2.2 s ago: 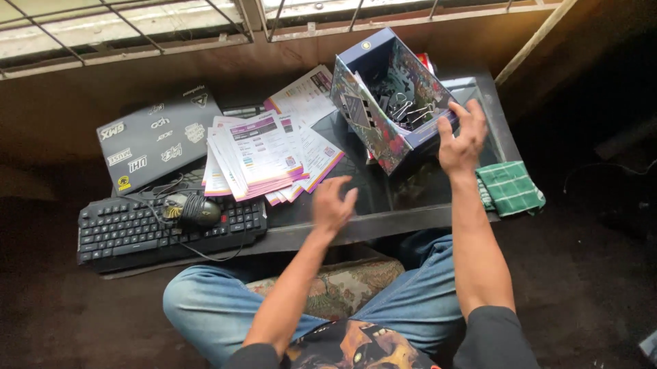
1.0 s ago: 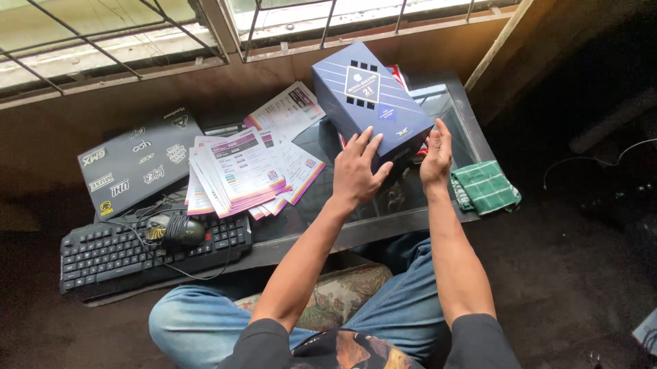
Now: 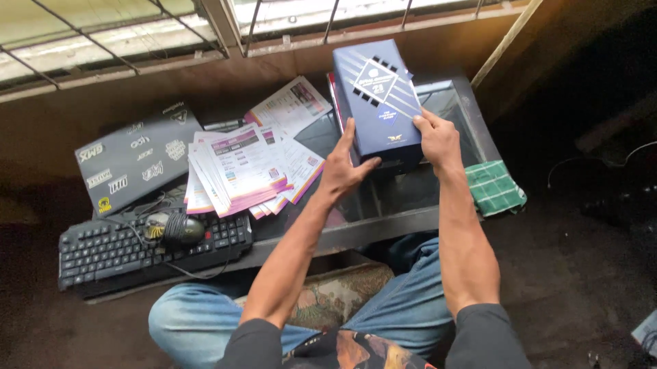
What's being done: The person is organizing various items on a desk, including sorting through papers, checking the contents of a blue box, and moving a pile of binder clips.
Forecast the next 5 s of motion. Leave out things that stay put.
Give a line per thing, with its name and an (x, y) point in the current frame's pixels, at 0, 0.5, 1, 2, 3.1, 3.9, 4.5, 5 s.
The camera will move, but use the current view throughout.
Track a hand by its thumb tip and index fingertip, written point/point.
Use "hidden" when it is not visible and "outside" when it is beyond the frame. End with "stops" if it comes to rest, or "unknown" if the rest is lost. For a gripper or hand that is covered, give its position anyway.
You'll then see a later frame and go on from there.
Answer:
left hand: (379, 162)/(351, 119) (362, 169)/(348, 129) (362, 167)/(347, 128) (361, 168)/(346, 128) (354, 151)/(342, 129) (350, 156)/(347, 131) (353, 164)/(336, 134) (342, 151)/(342, 145)
right hand: (414, 117)/(417, 107) (432, 109)/(424, 111) (417, 92)/(416, 99) (427, 93)/(420, 103) (408, 116)/(411, 114) (393, 173)/(398, 162) (419, 157)/(417, 146) (408, 160)/(410, 148)

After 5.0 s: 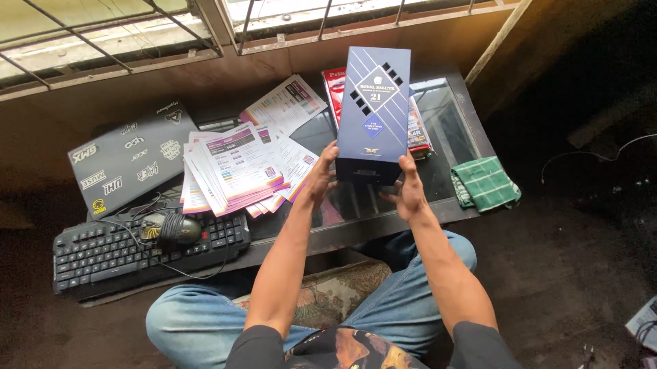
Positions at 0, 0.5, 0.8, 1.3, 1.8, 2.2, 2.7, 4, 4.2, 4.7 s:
blue Royal Salute box: (375, 113) (368, 104) (370, 108) (391, 104) (467, 101) (470, 90) (456, 76) (452, 82) stops
left hand: (338, 147)/(338, 141) (352, 161)/(332, 137) (357, 171)/(335, 145) (365, 168)/(354, 143) (334, 199)/(333, 188) (340, 202)/(338, 194) (340, 200)/(338, 193) (298, 222)/(296, 217) (299, 223)/(299, 217) (291, 219)/(288, 211)
right hand: (403, 155)/(405, 143) (408, 156)/(407, 136) (412, 157)/(416, 141) (439, 146)/(438, 140) (517, 135)/(509, 133) (519, 98)/(509, 101) (501, 93)/(492, 98) (313, 196)/(311, 186) (314, 193)/(312, 186) (314, 191)/(312, 184)

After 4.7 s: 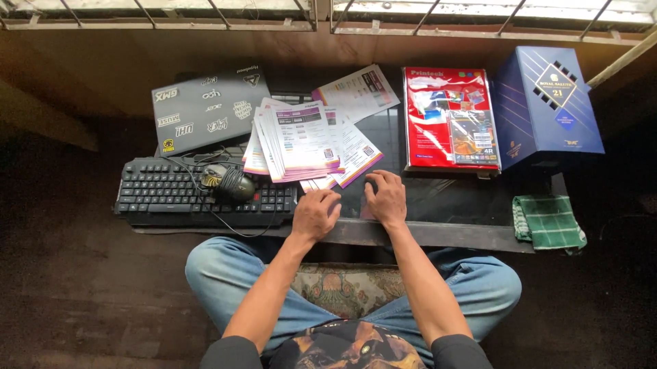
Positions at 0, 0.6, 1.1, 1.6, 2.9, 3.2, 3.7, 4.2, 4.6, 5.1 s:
large stack of purple-and-white flyers: (305, 142) (304, 141) (303, 137) (307, 148) (319, 145) (329, 138) (332, 138) (328, 145) stops
small bunch of purple-and-white flyers: (356, 93) (356, 93) (356, 93) (356, 93) (356, 93) (356, 93) (356, 93) (376, 82) (377, 84) (379, 87)
left hand: (340, 205)/(338, 197) (311, 172)/(316, 164) (304, 164)/(312, 160) (307, 186)/(312, 176) (290, 139)/(270, 137) (306, 147)/(286, 137) (306, 142)/(295, 125) (358, 97)/(344, 87) (365, 83)/(348, 71) (366, 75)/(373, 73)
right hand: (367, 184)/(367, 177) (367, 185)/(367, 177) (369, 183)/(369, 175) (371, 181)/(381, 162) (356, 177)/(369, 166) (357, 176)/(369, 166) (371, 173)/(377, 165) (371, 162)/(377, 156) (370, 150)/(373, 142) (370, 147)/(372, 141)

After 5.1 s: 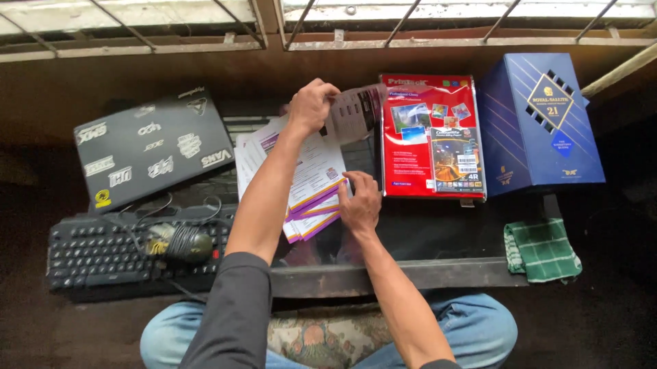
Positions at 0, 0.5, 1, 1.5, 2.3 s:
large stack of purple-and-white flyers: (298, 179) (298, 179) (298, 179) (298, 179) (287, 167)
small bunch of purple-and-white flyers: (347, 113) (318, 158) (306, 175) (276, 169) (295, 168)
purple-and-white flyer: hidden hidden hidden (322, 193) (357, 219)
left hand: (331, 97)/(339, 95) (288, 155)/(286, 140) (283, 182)/(275, 171) (253, 178)/(254, 165) (313, 240)/(313, 215)
right hand: (342, 183)/(345, 176) (356, 194)/(358, 180) (343, 214)/(353, 193) (322, 229)/(323, 212) (382, 222)/(395, 202)

